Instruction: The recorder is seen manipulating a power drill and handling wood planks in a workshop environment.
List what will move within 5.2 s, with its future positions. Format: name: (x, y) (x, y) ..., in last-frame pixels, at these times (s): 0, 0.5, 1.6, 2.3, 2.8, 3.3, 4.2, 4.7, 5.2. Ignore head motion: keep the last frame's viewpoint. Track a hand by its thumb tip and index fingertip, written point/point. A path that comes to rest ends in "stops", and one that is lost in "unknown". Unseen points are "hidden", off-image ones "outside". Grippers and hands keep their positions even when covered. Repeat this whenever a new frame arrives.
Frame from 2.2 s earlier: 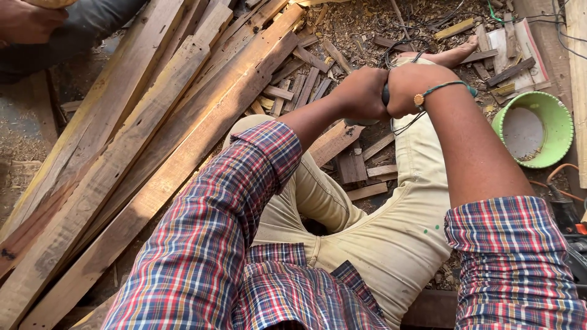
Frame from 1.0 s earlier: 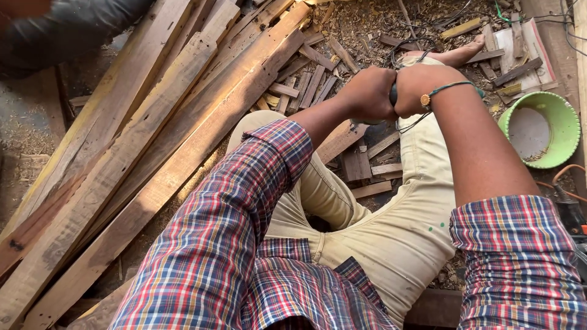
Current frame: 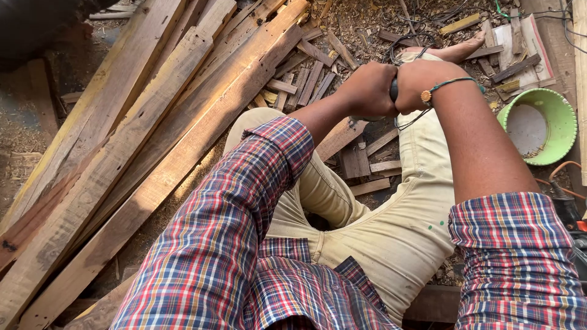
left hand: (396, 109)/(390, 91) (399, 109)/(391, 92) (405, 102)/(396, 83) (407, 102)/(397, 82) (407, 103)/(397, 81) (403, 103)/(392, 86) (400, 106)/(389, 88) (401, 106)/(393, 85) (405, 107)/(395, 85)
right hand: (412, 106)/(416, 101) (414, 106)/(419, 100) (417, 101)/(425, 93) (420, 99)/(426, 92) (418, 99)/(424, 91) (416, 102)/(423, 96) stops

